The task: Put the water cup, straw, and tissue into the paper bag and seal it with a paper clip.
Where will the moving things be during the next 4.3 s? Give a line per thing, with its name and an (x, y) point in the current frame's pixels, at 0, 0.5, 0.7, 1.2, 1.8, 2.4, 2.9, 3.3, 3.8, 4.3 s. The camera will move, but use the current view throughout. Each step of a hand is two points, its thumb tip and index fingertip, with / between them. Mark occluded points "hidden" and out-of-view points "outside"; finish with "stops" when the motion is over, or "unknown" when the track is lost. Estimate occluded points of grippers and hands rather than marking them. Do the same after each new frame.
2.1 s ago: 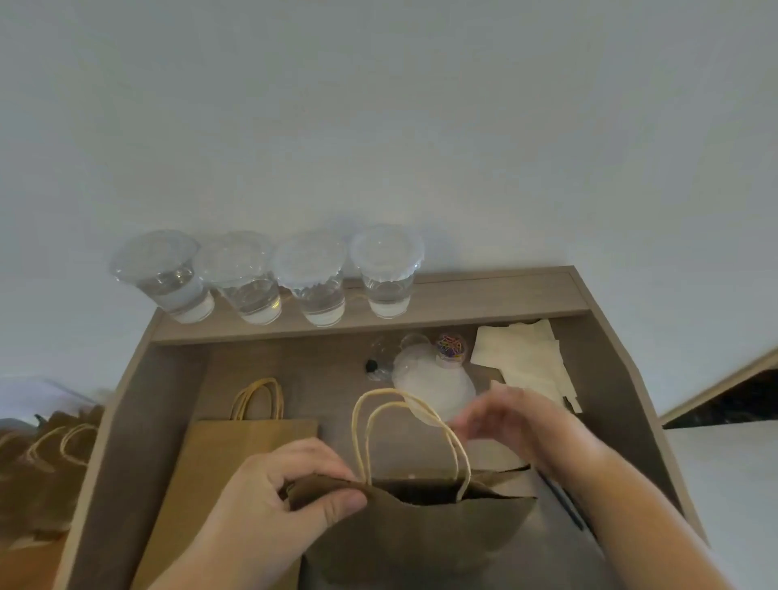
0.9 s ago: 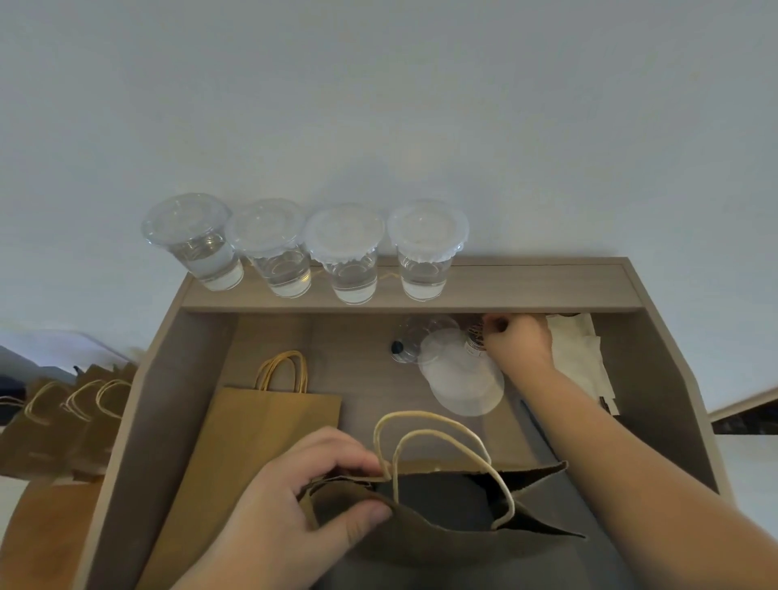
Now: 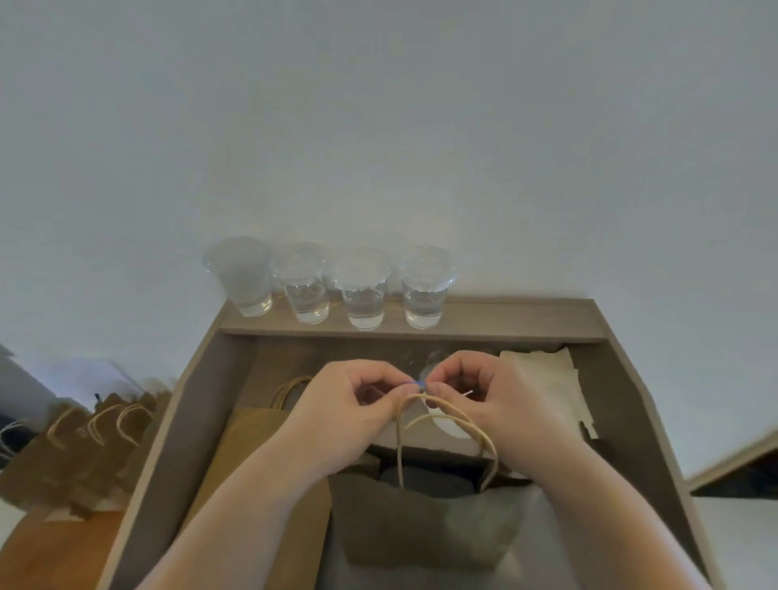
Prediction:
brown paper bag with twine handles: (425, 511) (425, 511) (425, 511) (429, 548) (432, 571) (432, 582) stops
blue paper clip: (422, 384) (428, 398) (428, 416) hidden hidden (439, 506) hidden hidden hidden hidden
left hand: (419, 387)/(424, 388) (431, 401)/(423, 416) (392, 414)/(423, 424) (453, 522)/(442, 465) (449, 506)/(442, 490) (447, 512)/(440, 496) (449, 523)/(444, 491) (453, 517)/(443, 492) (449, 511)/(442, 499) (434, 512)/(442, 497)
right hand: (420, 389)/(422, 387) (422, 407)/(400, 387) (431, 413)/(416, 408) (440, 459)/(435, 469) (439, 496)/(435, 506) (438, 494)/(436, 514) (440, 496)/(435, 517) (440, 501)/(433, 516) (437, 497)/(429, 508) (439, 496)/(431, 497)

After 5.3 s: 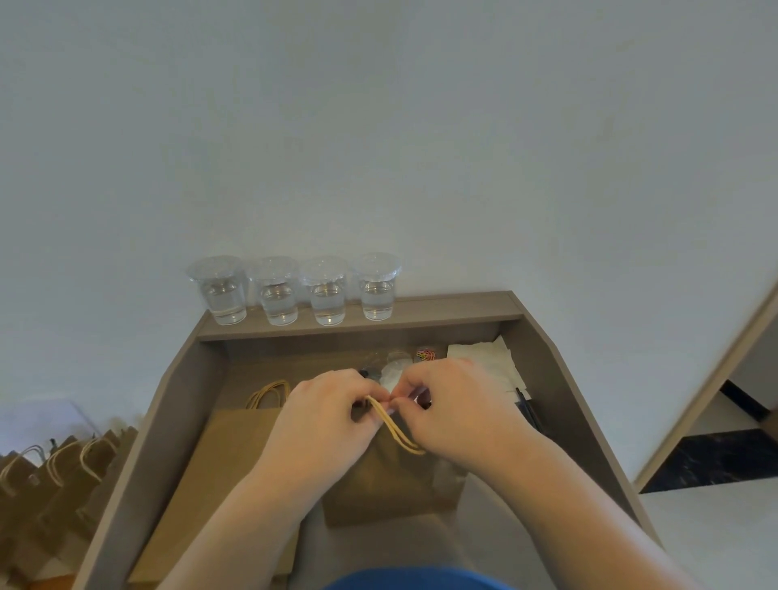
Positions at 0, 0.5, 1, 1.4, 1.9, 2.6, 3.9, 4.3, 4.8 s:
brown paper bag with twine handles: (394, 474) (394, 472) (394, 472) (394, 470) (395, 468) (392, 471) (389, 424) (387, 407) (382, 402)
blue paper clip: hidden hidden hidden hidden hidden hidden (400, 354) (397, 343) (384, 364)
left hand: (395, 400)/(395, 395) (393, 398)/(395, 396) (395, 397)/(394, 394) (395, 396)/(394, 394) (393, 398)/(396, 394) (387, 404)/(396, 400) (386, 379)/(389, 379) (379, 374)/(382, 376) (378, 373)/(379, 377)
right hand: (390, 399)/(393, 407) (394, 389)/(393, 403) (392, 393)/(388, 400) (394, 392)/(399, 402) (394, 397)/(398, 408) (392, 396)/(392, 402) (400, 341)/(401, 343) (399, 332)/(394, 335) (385, 361)/(386, 363)

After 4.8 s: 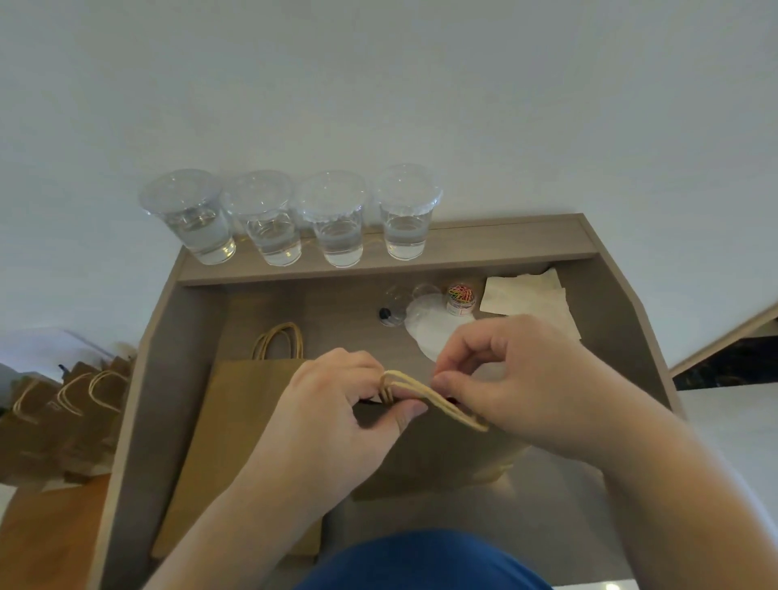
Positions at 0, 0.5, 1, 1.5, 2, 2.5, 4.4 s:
brown paper bag with twine handles: (432, 448) (420, 457) (428, 461) (430, 459) (426, 452) (416, 453) outside
blue paper clip: (433, 384) hidden hidden hidden (433, 405) hidden (515, 520)
left hand: (425, 401)/(424, 402) (433, 407)/(430, 406) (434, 405)/(436, 403) (438, 399)/(439, 403) (440, 401)/(436, 401) (416, 397)/(425, 387) outside/(415, 576)
right hand: (433, 378)/(436, 386) (433, 402)/(432, 400) (437, 410)/(444, 411) (432, 392)/(442, 394) (432, 388)/(433, 388) (430, 389)/(429, 386) (587, 546)/(553, 520)

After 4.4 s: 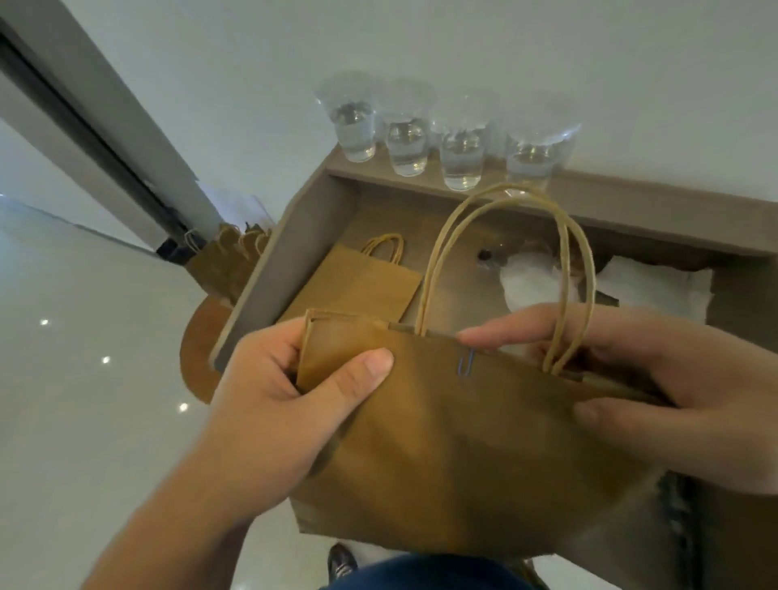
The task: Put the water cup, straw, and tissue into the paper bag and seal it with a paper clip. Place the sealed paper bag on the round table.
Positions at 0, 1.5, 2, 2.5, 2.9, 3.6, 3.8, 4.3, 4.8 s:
brown paper bag with twine handles: (456, 438) (62, 376) (154, 321) (189, 321) (183, 325) (198, 308) stops
brown paper bag with twine handles: (355, 294) (355, 294) (355, 294) (355, 294) (355, 294) (355, 294) (355, 294) (355, 294) (349, 310)
left hand: (369, 353)/(374, 356) outside (38, 242)/(45, 233) (63, 237)/(72, 232) (105, 246)/(116, 236) (158, 322)/(166, 293) (171, 349)/(194, 308) (282, 353)/(303, 300) (352, 337)/(375, 298)
right hand: (531, 433)/(502, 385) outside (99, 291)/(98, 298) (151, 301)/(152, 308) (128, 307)/(163, 307) (242, 365)/(274, 349) (272, 387)/(310, 374) (340, 376)/(377, 368) (370, 329)/(390, 339)

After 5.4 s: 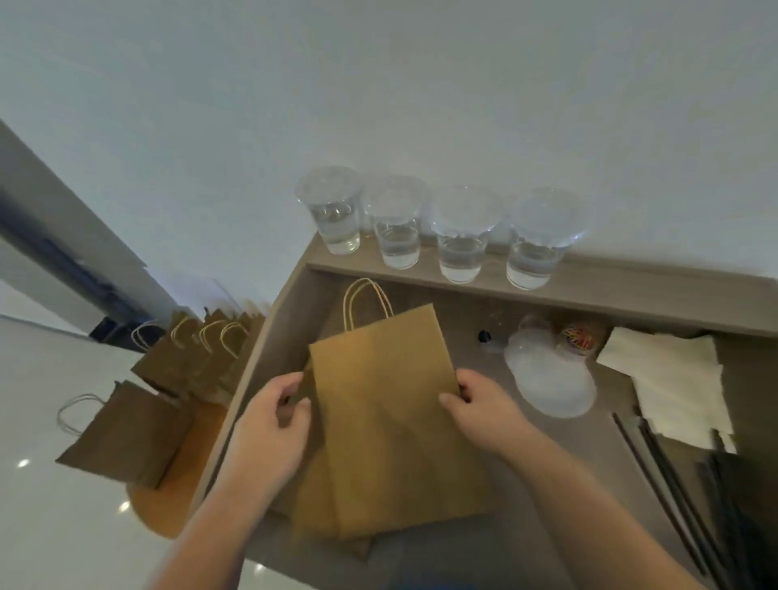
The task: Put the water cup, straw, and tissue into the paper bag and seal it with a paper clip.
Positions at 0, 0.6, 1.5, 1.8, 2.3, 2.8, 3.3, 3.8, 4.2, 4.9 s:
brown paper bag with twine handles: (395, 420) (540, 465) (467, 439) (453, 420) (470, 392) (493, 453) (500, 421) (478, 433) (462, 443) (484, 459)
lidded clear plastic water cup: (541, 238) (541, 238) (541, 238) (541, 238) (541, 238) (541, 238) (538, 237) (534, 231) (503, 392) (473, 421)
left hand: (308, 398)/(305, 370) (539, 434)/(544, 420) (473, 446)/(485, 398) (436, 402)/(461, 298) (332, 329)/(354, 261) (415, 377)/(447, 322) (439, 382)/(460, 323) (417, 379)/(435, 328) (420, 374)/(428, 337) (406, 411)/(428, 356)
right hand: (439, 391)/(437, 393) (602, 405)/(580, 398) (505, 349)/(525, 314) (443, 405)/(435, 371) (624, 432)/(591, 406) (537, 423)/(510, 342) (505, 229)/(568, 172) (482, 230)/(533, 145) (480, 426)/(490, 337) (458, 464)/(452, 395)

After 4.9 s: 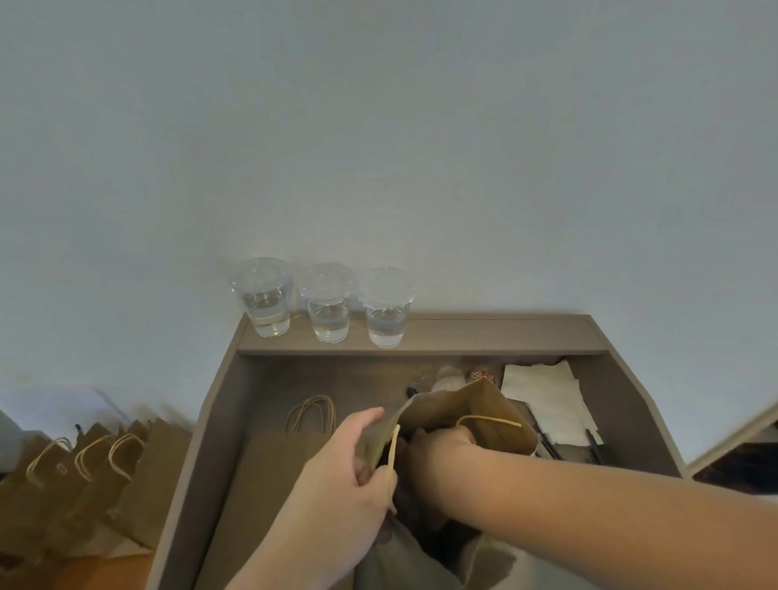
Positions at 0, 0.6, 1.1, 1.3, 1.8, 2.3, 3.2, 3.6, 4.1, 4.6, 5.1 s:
brown paper bag with twine handles: (450, 493) (438, 489) (434, 504) (449, 492) (433, 488) (450, 483) (458, 482) (461, 479) (464, 483) (466, 490) (460, 480)
lidded clear plastic water cup: (438, 458) (422, 487) (421, 488) (431, 482) (428, 479) (435, 466) (428, 495) stops
black straw: (584, 489) (584, 489) (584, 489) (584, 489) (584, 489) (584, 489) (575, 454) (553, 399) hidden hidden hidden
off-white paper tissue: (543, 389) (543, 389) (543, 389) (543, 389) (543, 389) (543, 389) (543, 389) (543, 389) (543, 389) (550, 377) (640, 335)
left hand: (382, 465)/(396, 410) (382, 445)/(381, 383) (414, 419)/(413, 385) (426, 432)/(419, 390) (413, 514)/(381, 467) (405, 506)/(400, 470) (403, 487)/(398, 434) (404, 483)/(401, 436) (399, 496)/(397, 437) (395, 513)/(401, 447) (409, 489)/(400, 438)
right hand: (423, 513)/(402, 450) (576, 435)/(566, 458) outside/(463, 547) (479, 568)/(475, 551) (515, 503)/(498, 515) (499, 511)/(501, 493) (561, 453)/(571, 451) (533, 424)/(531, 412) (540, 413)/(531, 390) (525, 380)/(521, 385) (655, 336)/(625, 341)

